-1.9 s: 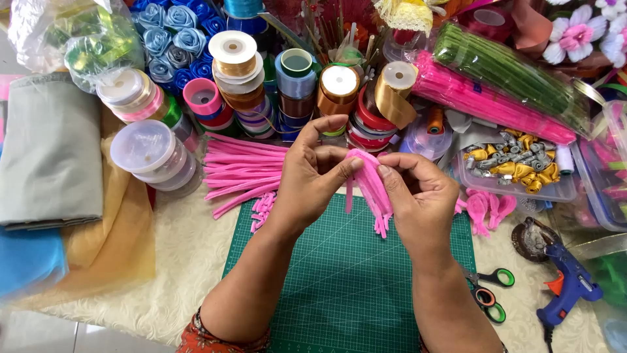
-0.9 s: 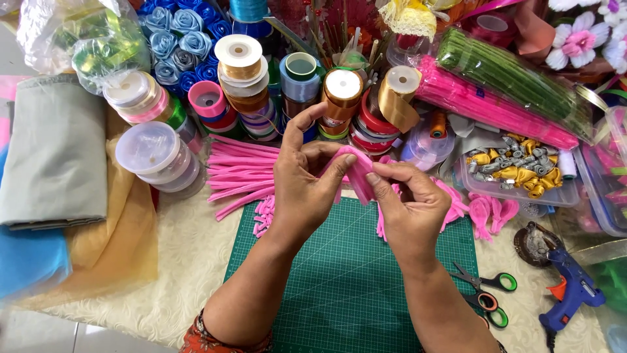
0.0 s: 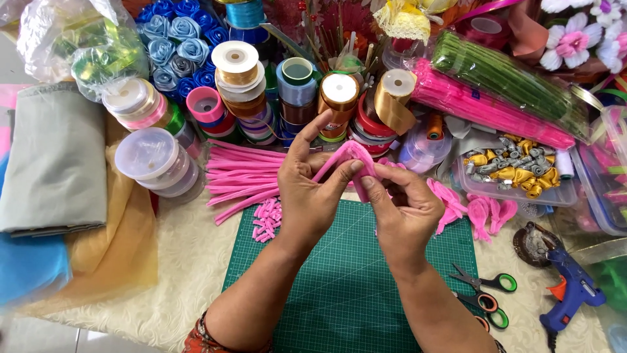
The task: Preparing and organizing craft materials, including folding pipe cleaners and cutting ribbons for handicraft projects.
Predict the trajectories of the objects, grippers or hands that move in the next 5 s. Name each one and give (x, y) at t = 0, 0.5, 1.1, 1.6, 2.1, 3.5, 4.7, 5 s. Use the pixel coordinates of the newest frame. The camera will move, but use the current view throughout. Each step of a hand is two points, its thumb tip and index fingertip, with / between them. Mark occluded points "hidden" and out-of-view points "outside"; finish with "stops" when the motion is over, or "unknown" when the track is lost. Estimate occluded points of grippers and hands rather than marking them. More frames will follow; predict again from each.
pink pipe cleaner petal: (356, 165) (379, 158) (376, 167) (367, 167) (359, 160) (355, 190) (349, 202) (343, 207)
left hand: (362, 161)/(327, 110) (330, 154)/(342, 141) (374, 175)/(358, 171) (379, 181)/(369, 156) (368, 163)/(356, 150) (369, 198)/(370, 201) (361, 210)/(367, 216) (360, 210)/(366, 218)
right hand: (362, 179)/(374, 167) (392, 168)/(405, 163) (384, 173)/(397, 168) (377, 179)/(389, 175) (358, 186)/(380, 159) (365, 199)/(356, 186) (362, 207)/(357, 206) (363, 205)/(359, 206)

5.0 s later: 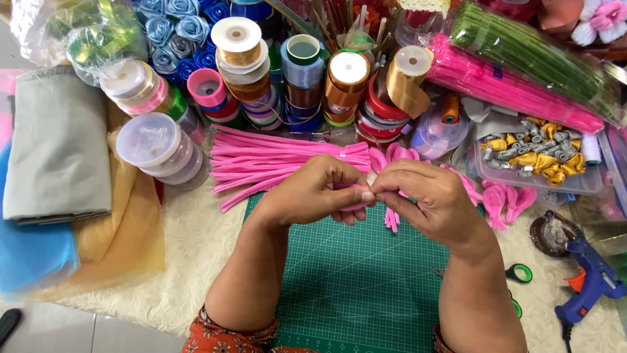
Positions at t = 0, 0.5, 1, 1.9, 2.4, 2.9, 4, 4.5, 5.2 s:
pink pipe cleaner petal: (351, 194) (356, 197) (361, 195) (382, 155) (396, 161) (387, 157) (383, 157) (387, 153) (391, 150)
left hand: (368, 196)/(375, 205) (372, 190)/(376, 201) (373, 193)/(382, 197) (384, 165)/(392, 168) (386, 175)/(392, 185) (382, 166)/(390, 176) (379, 163)/(388, 179) (354, 188)/(355, 200) (383, 156)/(392, 170)
right hand: (373, 191)/(368, 193) (372, 185)/(369, 188) (380, 184)/(371, 183) (392, 157)/(396, 144) (378, 164)/(376, 167) (396, 161)/(408, 145) (390, 169)/(389, 180) (366, 184)/(365, 190) (388, 157)/(384, 161)

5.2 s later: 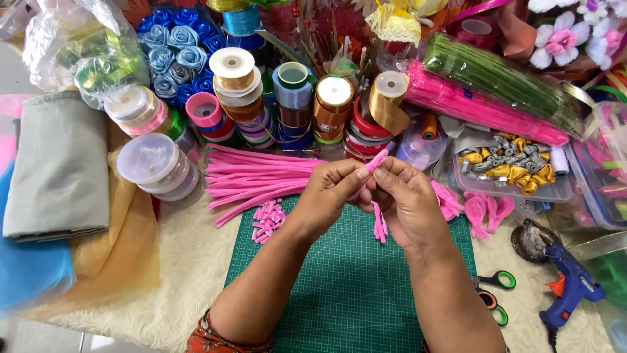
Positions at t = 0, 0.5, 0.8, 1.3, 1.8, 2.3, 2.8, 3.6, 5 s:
pink pipe cleaner petal: (374, 164) (378, 195) (394, 172) (385, 167) (384, 168) (366, 155) (376, 166) (376, 169) (389, 168)
left hand: (367, 169)/(376, 182) (373, 199)/(369, 222) (394, 197)/(394, 175) (375, 180)/(375, 175) (372, 168)/(369, 150) (363, 166)/(366, 167) (377, 174)/(377, 167) (374, 179)/(376, 176) (371, 178)/(376, 171)
right hand: (372, 170)/(368, 174) (378, 194)/(371, 192) (392, 171)/(391, 177) (378, 171)/(379, 176) (389, 162)/(387, 164) (390, 164)/(388, 157) (378, 168)/(382, 180) (380, 156)/(382, 164) (391, 158)/(398, 168)

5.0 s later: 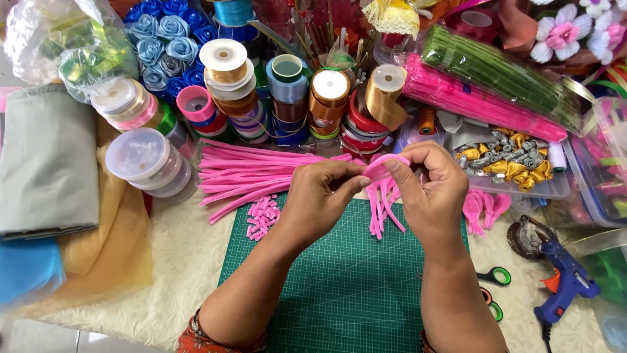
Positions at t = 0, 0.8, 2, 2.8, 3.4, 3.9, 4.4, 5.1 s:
pink pipe cleaner petal: (385, 165) (387, 163) (353, 174) (355, 169) (361, 170) stops
left hand: (367, 176)/(371, 168) (369, 173)/(373, 171) (358, 170)/(362, 169) (353, 164)/(357, 170) (363, 172)/(369, 162) (359, 173)/(367, 159) (360, 174)/(369, 159) (357, 170)/(365, 154)
right hand: (387, 155)/(394, 165) (376, 160)/(377, 165) (356, 182)/(357, 186) (366, 175)/(368, 178) (373, 170)/(368, 175) (376, 170)/(373, 176) (373, 172)/(369, 177) (372, 171)/(367, 175)

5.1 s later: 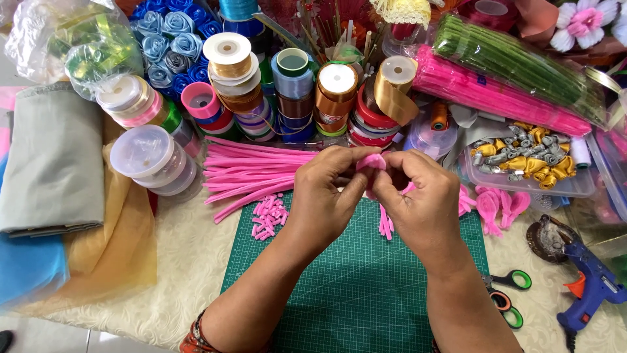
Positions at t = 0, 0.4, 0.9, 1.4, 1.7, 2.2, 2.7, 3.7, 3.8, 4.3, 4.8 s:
pink pipe cleaner petal: (371, 164) (370, 165) (367, 164) (369, 163) (372, 161) (374, 158) (378, 166) (379, 168) (379, 169) (394, 159) (400, 170)
left hand: (365, 165)/(374, 147) (365, 168)/(375, 151) (366, 163)/(373, 152) (362, 165)/(369, 151) (367, 164)/(372, 151) (372, 163)/(376, 149) (363, 163)/(370, 150) (360, 168)/(365, 136) (360, 168)/(367, 135) (380, 175)/(367, 129) (388, 184)/(387, 194)
right hand: (381, 166)/(376, 170) (381, 164)/(377, 170) (374, 167)/(372, 172) (383, 164)/(379, 170) (379, 162)/(376, 170) (379, 162)/(376, 170) (379, 162)/(374, 172) (374, 169)/(369, 171) (374, 171)/(370, 172) (384, 160)/(379, 159) (386, 158)/(392, 156)

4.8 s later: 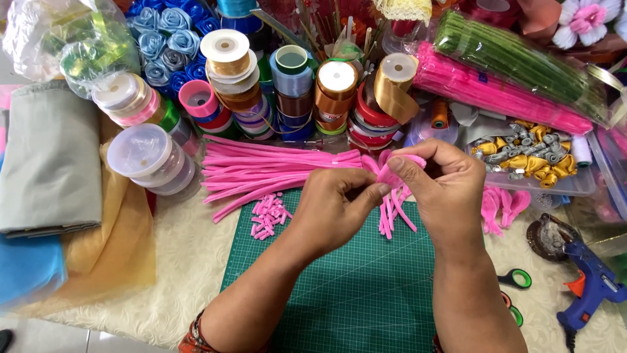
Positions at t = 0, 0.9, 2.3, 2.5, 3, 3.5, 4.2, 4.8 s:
pink pipe cleaner petal: (400, 168) (395, 159) (388, 162) (392, 165) (374, 167) (347, 145) (289, 114) (222, 101)
left hand: (388, 182)/(387, 192) (385, 180)/(387, 184) (386, 181)/(384, 199) (397, 190)/(374, 201) (384, 179)/(382, 167) (355, 154)/(351, 146) (316, 144)/(328, 153) (257, 133)/(264, 139)
right hand: (386, 156)/(391, 154) (375, 157)/(386, 162) (391, 142)/(401, 147) (402, 149)/(407, 154) (375, 159)/(378, 167) (361, 173)/(362, 171) (515, 197)/(515, 196) (491, 233)/(496, 228)

